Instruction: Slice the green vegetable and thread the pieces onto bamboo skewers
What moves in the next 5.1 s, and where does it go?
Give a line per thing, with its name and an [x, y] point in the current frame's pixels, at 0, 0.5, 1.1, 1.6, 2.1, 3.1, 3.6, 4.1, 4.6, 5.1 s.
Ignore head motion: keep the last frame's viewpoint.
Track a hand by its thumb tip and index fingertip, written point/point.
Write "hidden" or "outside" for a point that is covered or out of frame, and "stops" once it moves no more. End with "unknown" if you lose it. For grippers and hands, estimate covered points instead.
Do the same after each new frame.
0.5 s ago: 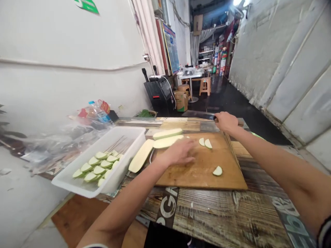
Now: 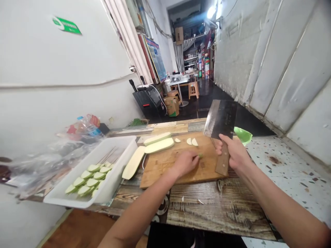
cleaver with wooden handle: [221, 131] [221, 139] [220, 139] [221, 140] [221, 139] [217, 139] [217, 139] [218, 138] [210, 139] [194, 148]
green zucchini half: [159, 145] [159, 145] [161, 144] [163, 151] [172, 162] [176, 167] [177, 165] [176, 165] [176, 167] [174, 165]
half-moon zucchini slice: [199, 157] [196, 151] [193, 145] stops
left hand: [199, 154]/[197, 159] [191, 140]/[191, 143] [165, 151]/[164, 140] [170, 153]/[166, 147] [175, 148]/[180, 158] [186, 156]/[187, 149] [186, 155]/[185, 149] [185, 155]/[183, 151] [183, 156]/[180, 154] [180, 162]/[187, 157]
right hand: [218, 135]/[224, 141] [216, 141]/[222, 145] [216, 142]/[222, 145] [216, 143]/[221, 145] [216, 143]/[221, 145] [213, 144]/[219, 146] [214, 143]/[220, 146] [216, 140]/[212, 140] [212, 145]/[215, 148] [217, 162]/[214, 160]

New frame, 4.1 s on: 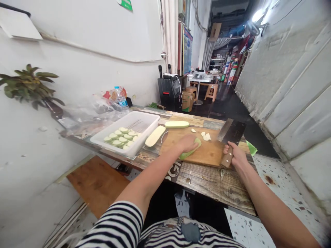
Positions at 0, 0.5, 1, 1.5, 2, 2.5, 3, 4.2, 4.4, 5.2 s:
cleaver with wooden handle: [231, 138] [226, 136] [211, 141] [209, 140] [208, 141] [209, 144] [210, 141] [209, 141] [210, 143] [209, 144]
left hand: [199, 143]/[197, 140] [198, 143]/[195, 142] [195, 146]/[201, 145] [197, 148]/[202, 143] [197, 148]/[201, 143] [197, 149]/[202, 143] [198, 148]/[199, 145] [197, 149]/[198, 147] [198, 148]/[199, 146] [197, 148]/[196, 148]
right hand: [228, 139]/[224, 139] [226, 141]/[227, 144] [227, 154]/[225, 152] [232, 151]/[222, 142] [232, 153]/[221, 145] [226, 152]/[223, 151] [228, 150]/[224, 147] [226, 149]/[226, 151] stops

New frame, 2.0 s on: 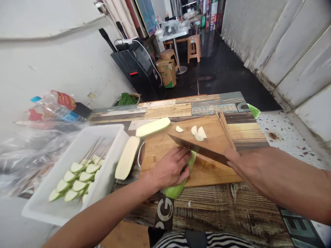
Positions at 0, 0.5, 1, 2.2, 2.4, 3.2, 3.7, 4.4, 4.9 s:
cleaver with wooden handle: [203, 151] [206, 153] [205, 154] [203, 157] [206, 158] [205, 162] [206, 163] [206, 166] [205, 167]
green zucchini half: [180, 174] [181, 174] [180, 177] [178, 177] [179, 178] [178, 180] [177, 182] stops
left hand: [189, 167]/[194, 155] [189, 168]/[194, 155] [189, 168]/[191, 159] [189, 169]/[190, 163] [190, 169]/[190, 163] [188, 169]/[187, 165] [189, 169]/[189, 165] [188, 172]/[186, 169] [187, 177]/[186, 172]
right hand: [246, 169]/[225, 158] [234, 165]/[230, 163] [238, 167]/[230, 162] [236, 170]/[236, 171] [237, 172]/[235, 170] [236, 175]/[235, 175] [237, 177]/[232, 176] [240, 182]/[235, 181] [234, 181]/[230, 180]

